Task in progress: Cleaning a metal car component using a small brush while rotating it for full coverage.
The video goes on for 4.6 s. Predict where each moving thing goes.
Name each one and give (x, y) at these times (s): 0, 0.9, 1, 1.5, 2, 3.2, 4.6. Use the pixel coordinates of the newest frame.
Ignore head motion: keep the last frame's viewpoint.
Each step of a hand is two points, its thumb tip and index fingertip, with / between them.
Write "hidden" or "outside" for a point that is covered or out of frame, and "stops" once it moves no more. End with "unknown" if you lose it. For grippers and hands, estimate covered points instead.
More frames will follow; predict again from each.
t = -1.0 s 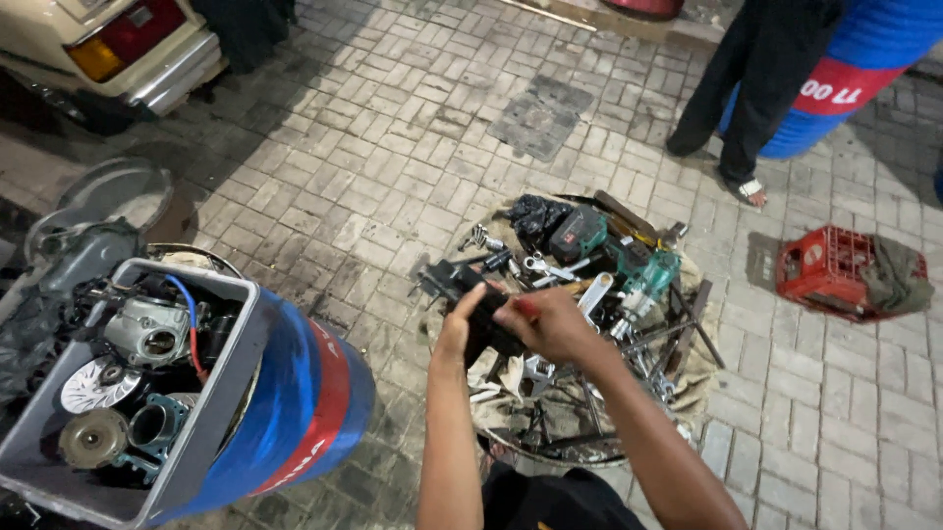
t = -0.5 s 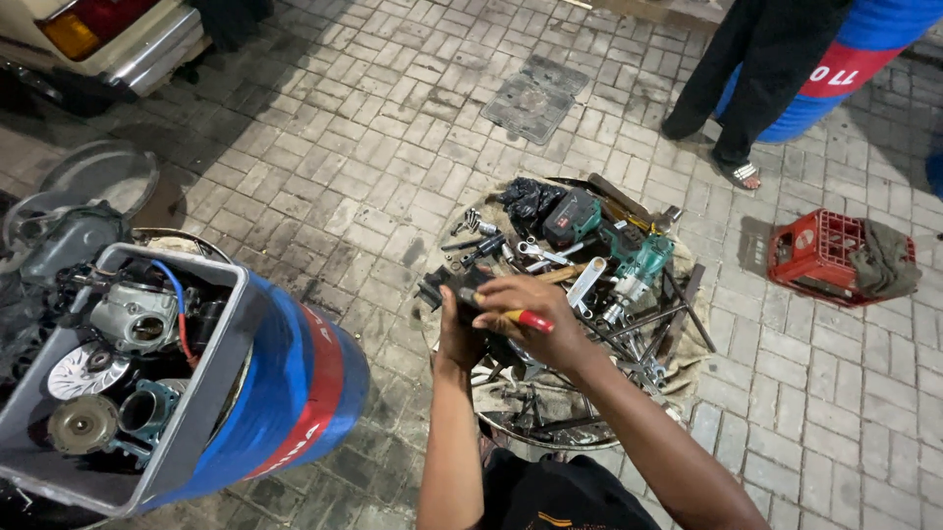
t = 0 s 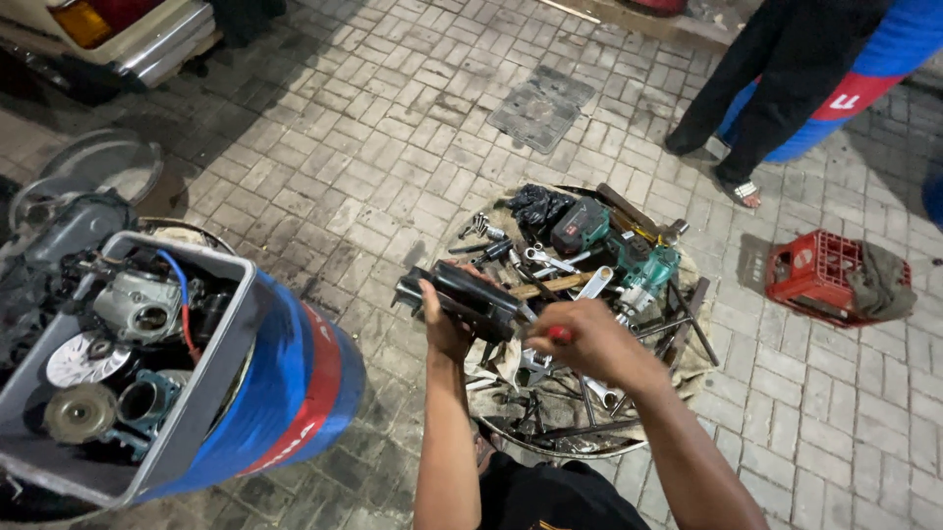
black metal engine bracket: (466, 300) (458, 300) (465, 297) (470, 302) (451, 304) (442, 297) (447, 293)
brush with yellow and red handle: (542, 328) (561, 323) (555, 316) (589, 261) (576, 296) (571, 251) (518, 331)
left hand: (418, 275)/(463, 258) (413, 275)/(443, 259) (415, 276)/(441, 265) (430, 273)/(449, 275) (425, 288)/(450, 255) (486, 310)/(468, 263) (409, 268)/(443, 282)
right hand: (530, 346)/(528, 345) (520, 338)/(525, 325) (521, 327)/(526, 319) (551, 262)/(563, 259) (542, 304)/(548, 304) (545, 247)/(557, 245) (506, 350)/(502, 344)

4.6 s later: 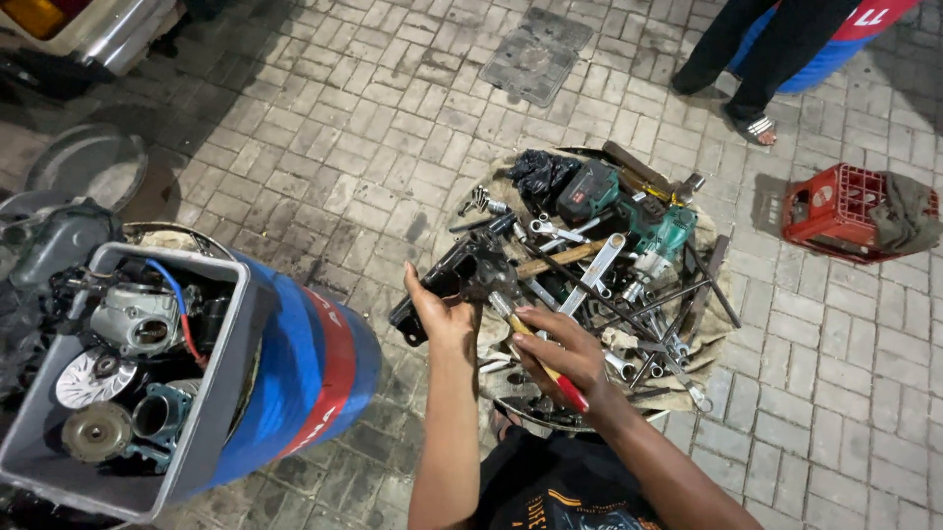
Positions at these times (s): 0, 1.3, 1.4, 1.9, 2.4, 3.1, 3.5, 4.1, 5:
black metal engine bracket: (449, 284) (447, 312) (448, 311) (460, 318) (439, 328) (436, 331) (438, 319) (465, 328) (495, 337)
brush with yellow and red handle: (528, 336) (561, 340) (630, 311) (608, 330) (599, 274) (622, 282) stops
dirty off-white rag: (494, 336) (494, 336) (494, 336) (494, 336) (494, 336) (542, 315) (520, 339) (500, 352) (532, 361)
left hand: (407, 263)/(445, 272) (405, 277)/(442, 289) (405, 288)/(439, 294) (427, 287)/(462, 292) (406, 292)/(437, 298) (397, 301)/(426, 306) (432, 290)/(458, 295) (442, 309)/(492, 300) (503, 316)/(535, 312)
right hand: (517, 348)/(512, 343) (550, 339)/(551, 324) (621, 306)/(623, 300) (584, 323)/(594, 316) (589, 284)/(596, 284) (596, 291)/(596, 294) (494, 388)/(476, 345) (505, 355)/(503, 306) (513, 306)/(506, 334)

